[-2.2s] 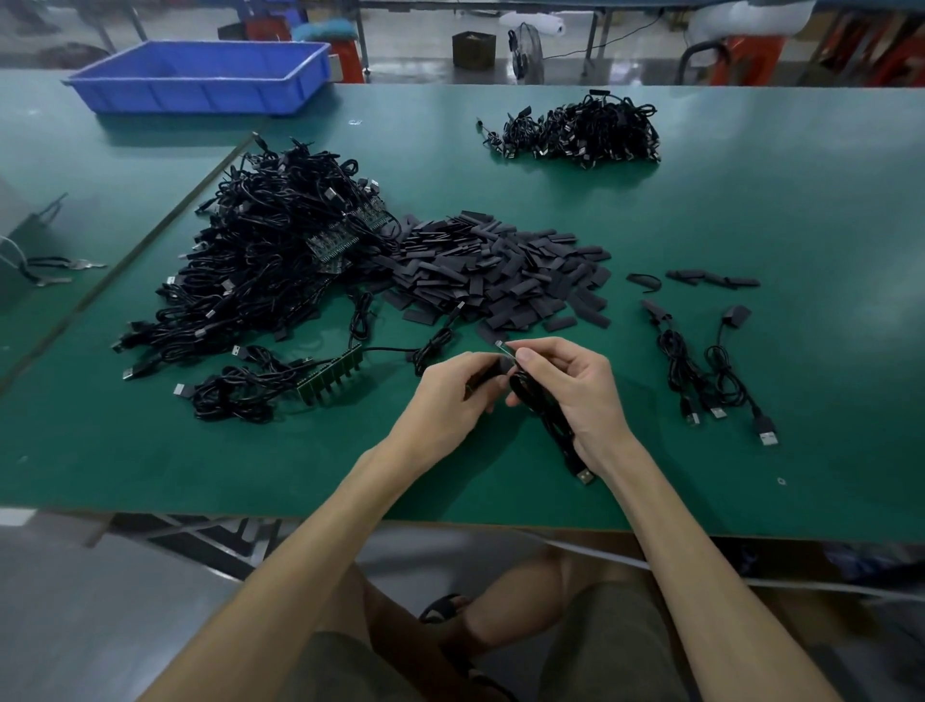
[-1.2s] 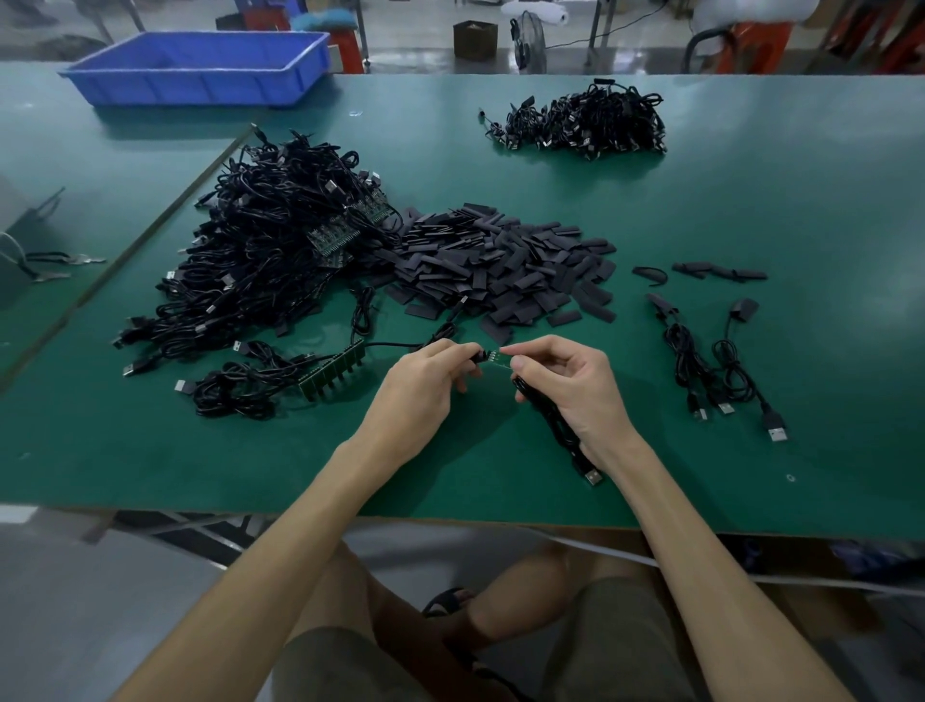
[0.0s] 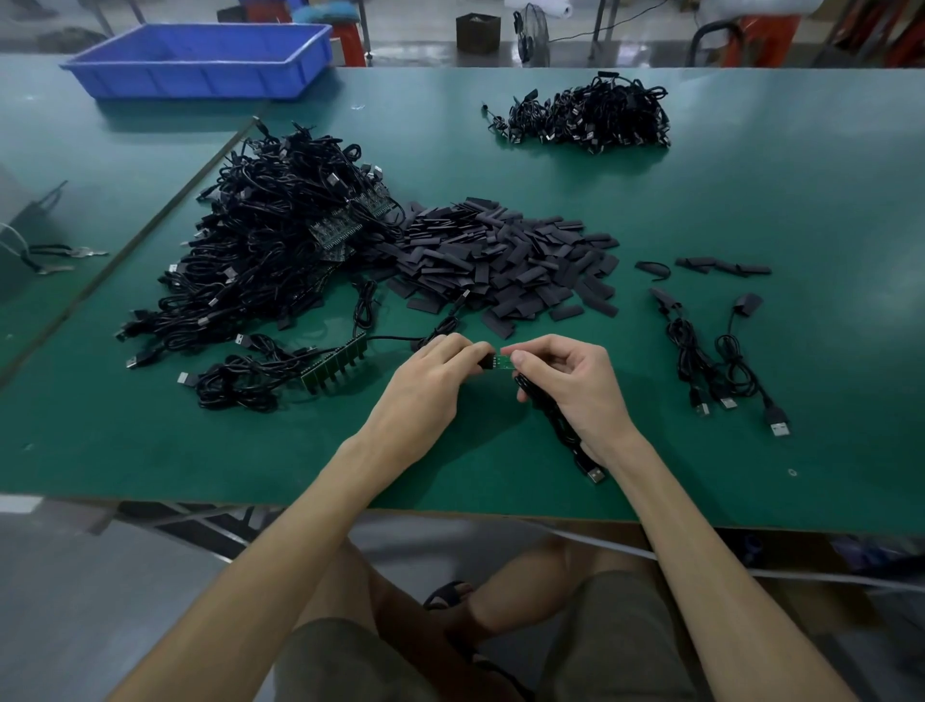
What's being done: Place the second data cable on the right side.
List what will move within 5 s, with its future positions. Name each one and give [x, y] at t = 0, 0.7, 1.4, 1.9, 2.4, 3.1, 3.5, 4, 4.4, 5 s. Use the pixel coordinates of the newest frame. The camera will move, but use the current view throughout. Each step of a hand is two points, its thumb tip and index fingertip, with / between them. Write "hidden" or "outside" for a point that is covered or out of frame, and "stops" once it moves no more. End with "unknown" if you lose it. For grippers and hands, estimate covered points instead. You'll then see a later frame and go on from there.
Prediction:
left hand: [463, 368]/[484, 350] [450, 372]/[484, 348] [460, 379]/[495, 358] [454, 379]/[490, 356] [450, 380]/[490, 357] [472, 355]/[472, 343] [464, 349]/[470, 345] [487, 377]/[490, 359] stops
right hand: [517, 356]/[507, 355] [517, 350]/[503, 349] [504, 364]/[512, 371] [503, 361]/[506, 367] [505, 371]/[508, 374] [517, 357]/[516, 358] [521, 358]/[520, 358] [501, 372]/[506, 377] [497, 372]/[508, 378] [500, 374]/[521, 379]

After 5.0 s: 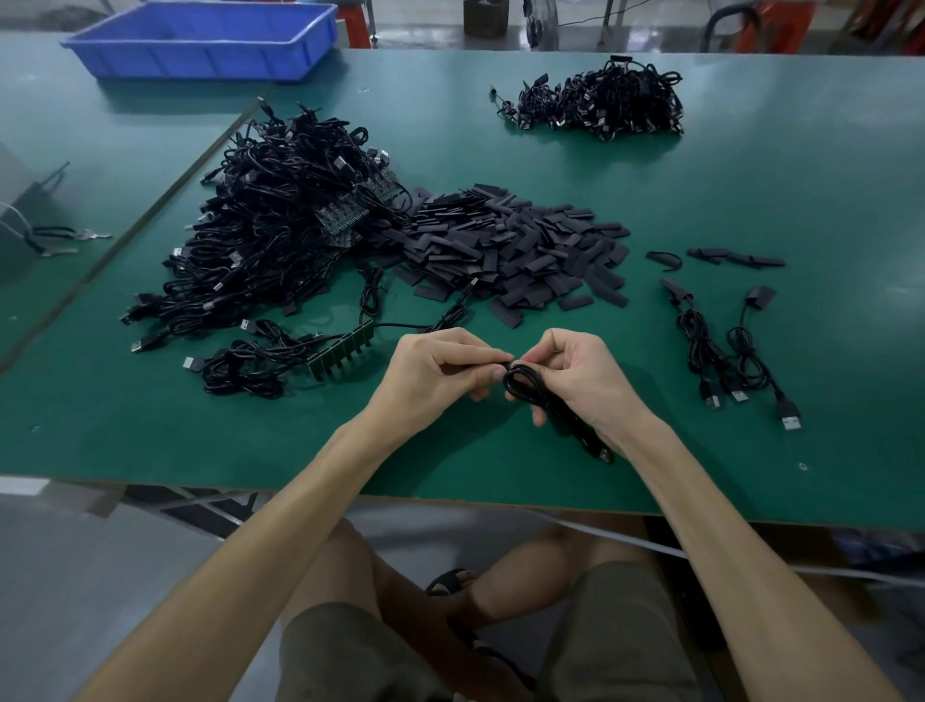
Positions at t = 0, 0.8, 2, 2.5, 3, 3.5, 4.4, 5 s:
bundled black USB data cable: [556, 410] [554, 390] [546, 402] [556, 395] [563, 387] [565, 394] [555, 406] [560, 414]
left hand: [495, 369]/[503, 353] [496, 355]/[501, 348] [494, 373]/[492, 362] [496, 370]/[502, 354] [498, 367]/[506, 365] [492, 350]/[493, 368] [492, 349]/[495, 361] [495, 360]/[498, 368]
right hand: [508, 364]/[528, 369] [528, 331]/[517, 348] [505, 359]/[511, 376] [512, 353]/[513, 372] [523, 339]/[519, 382] [510, 345]/[514, 361] [505, 355]/[515, 370] [507, 365]/[515, 373]

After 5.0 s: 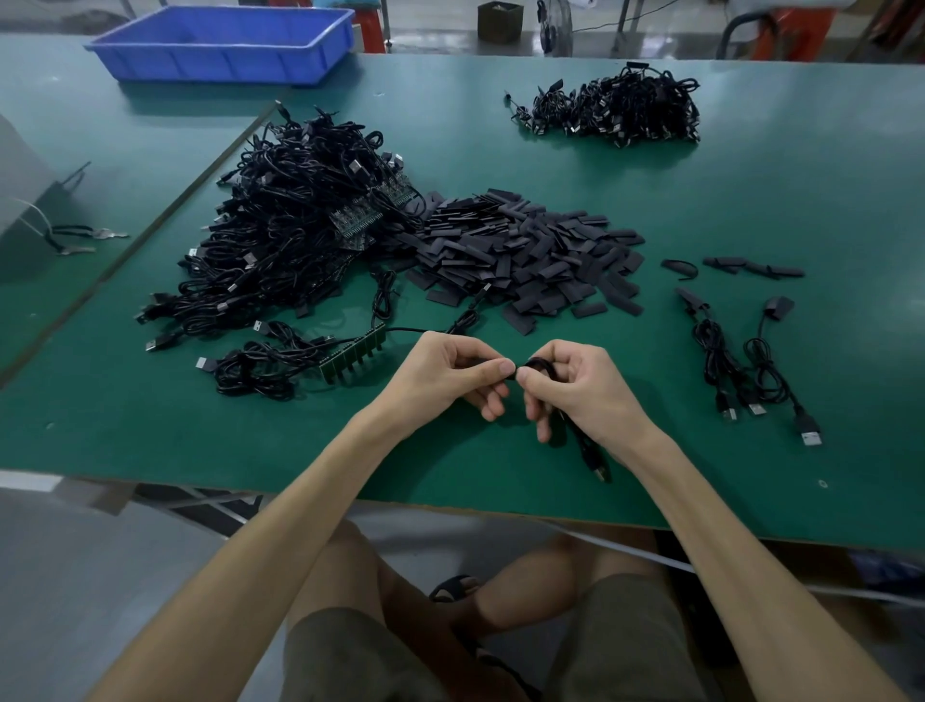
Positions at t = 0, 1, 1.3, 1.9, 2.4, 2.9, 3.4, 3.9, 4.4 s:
bundled black USB data cable: [572, 424] [570, 424] [569, 424] [561, 419] [564, 420] [555, 420] [555, 421] [555, 420] [551, 413]
left hand: [508, 368]/[511, 376] [510, 367]/[511, 376] [510, 368]/[511, 377] [506, 361]/[515, 358] [499, 360]/[509, 353] [502, 359]/[507, 354] [503, 364]/[509, 362] [507, 358]/[515, 364] [484, 338]/[508, 353]

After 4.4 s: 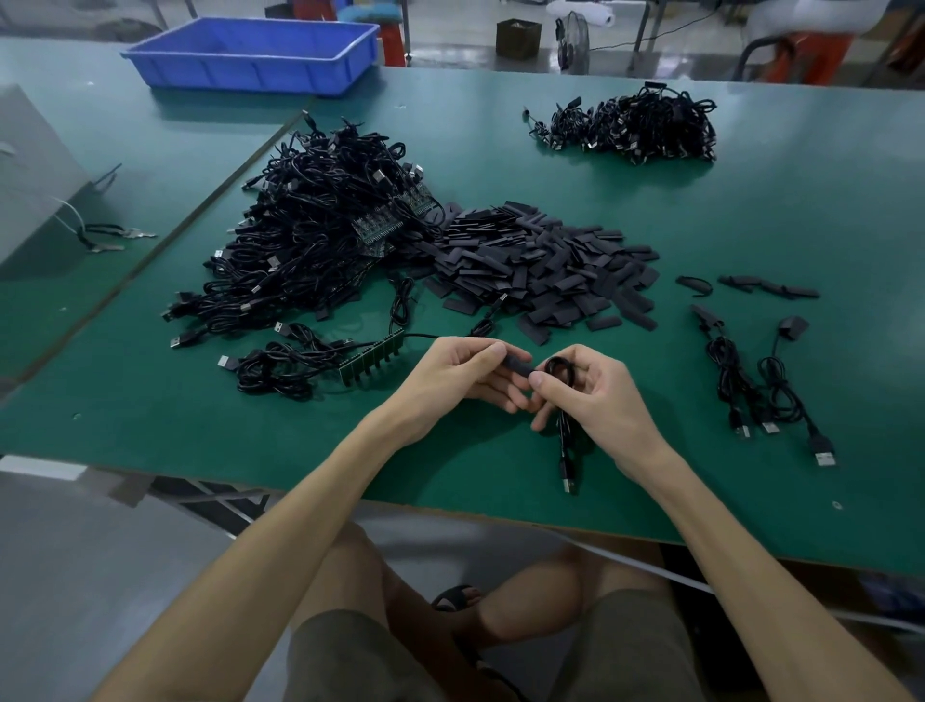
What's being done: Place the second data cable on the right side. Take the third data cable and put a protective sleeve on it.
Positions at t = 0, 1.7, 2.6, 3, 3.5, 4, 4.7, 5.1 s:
bundled black USB data cable: [565, 424] [722, 377] [731, 373] stops
flat black protective sleeve: [517, 365] [711, 318] stops
bundled black USB data cable: [402, 304] [402, 304] [402, 304] [402, 304] [493, 340] [494, 342] [506, 348] [526, 343]
green circuit board strip with attached cables: [371, 358] [371, 358] [371, 358] [377, 348] [500, 398] [505, 400] [407, 367] [355, 346]
left hand: [500, 348]/[523, 363] [706, 371]/[690, 380] [610, 293]/[614, 284] [400, 355]/[386, 343] [523, 403]/[511, 381] [515, 389]/[511, 386] [444, 347]/[443, 346] [374, 326]/[373, 328]
right hand: [532, 377]/[541, 379] [561, 391]/[559, 391] [540, 356]/[543, 390] [534, 357]/[528, 371] [524, 391]/[522, 376] [515, 399]/[526, 388] [558, 359]/[551, 348] [604, 347]/[590, 334]

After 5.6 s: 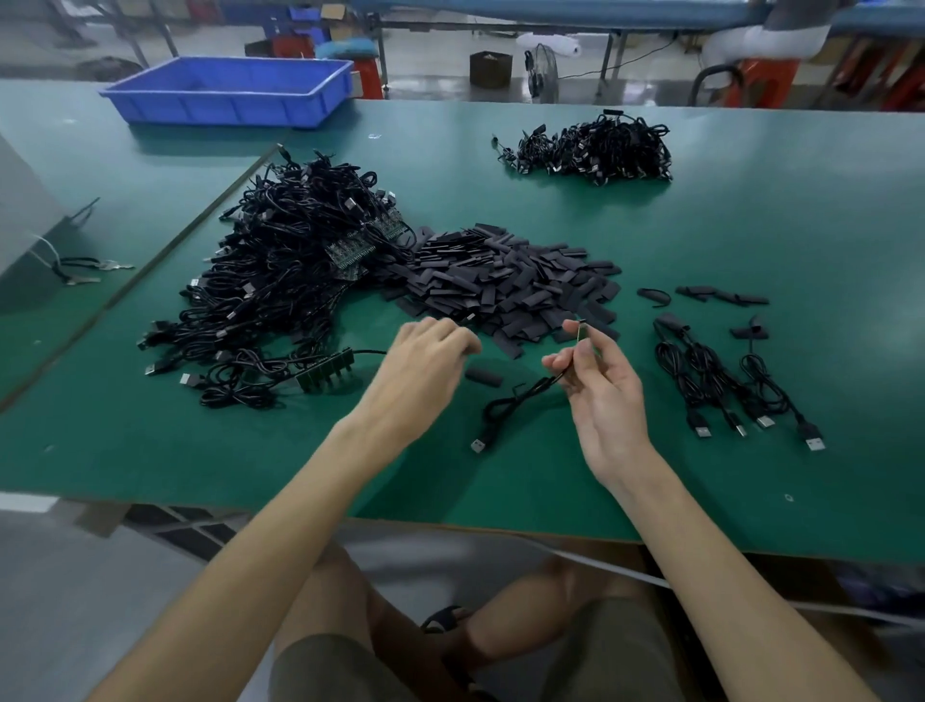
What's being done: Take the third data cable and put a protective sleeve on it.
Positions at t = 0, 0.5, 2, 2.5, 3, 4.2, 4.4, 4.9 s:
bundled black USB data cable: [509, 407] [537, 444] [554, 455] [559, 464] stops
left hand: [465, 355]/[473, 342] [492, 381]/[480, 372] [474, 377]/[468, 374] [491, 390]/[485, 384] [476, 381]/[472, 374] [457, 389]/[476, 381] stops
right hand: [580, 344]/[563, 329] [560, 346]/[541, 352] [521, 364]/[511, 380] [502, 376]/[503, 391] [506, 371]/[497, 375] [502, 386]/[507, 391] [504, 383]/[509, 388] [508, 378]/[511, 385]

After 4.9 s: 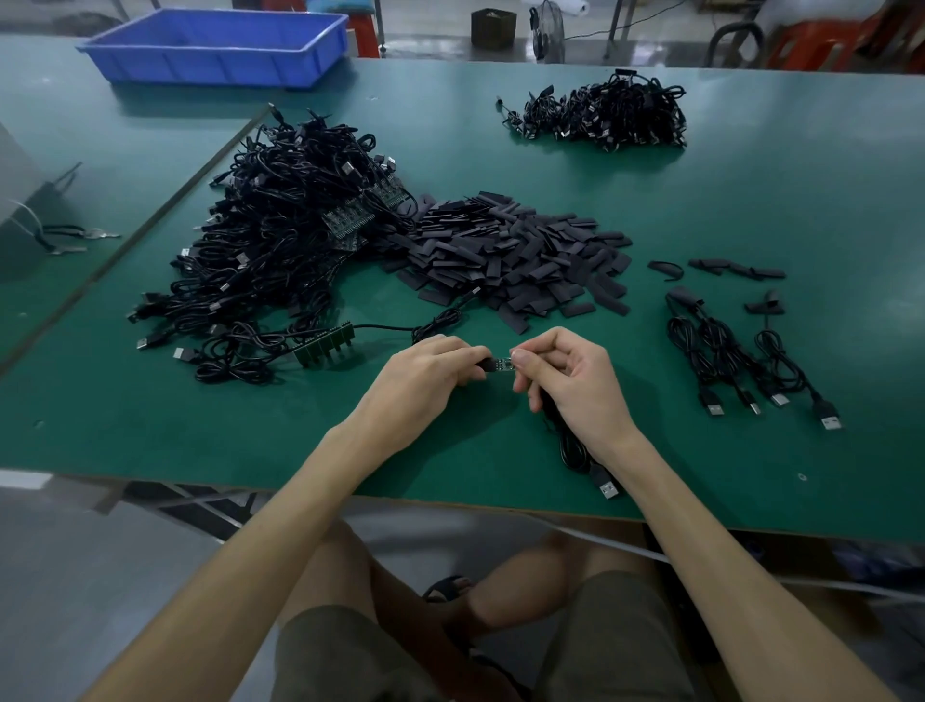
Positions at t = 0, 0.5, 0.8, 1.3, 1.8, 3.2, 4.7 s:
right hand: [517, 354]/[519, 361] [517, 354]/[520, 362] [516, 356]/[520, 363] [515, 361]/[504, 362] [506, 374]/[512, 361] [505, 367]/[509, 359] [498, 384]/[500, 378]

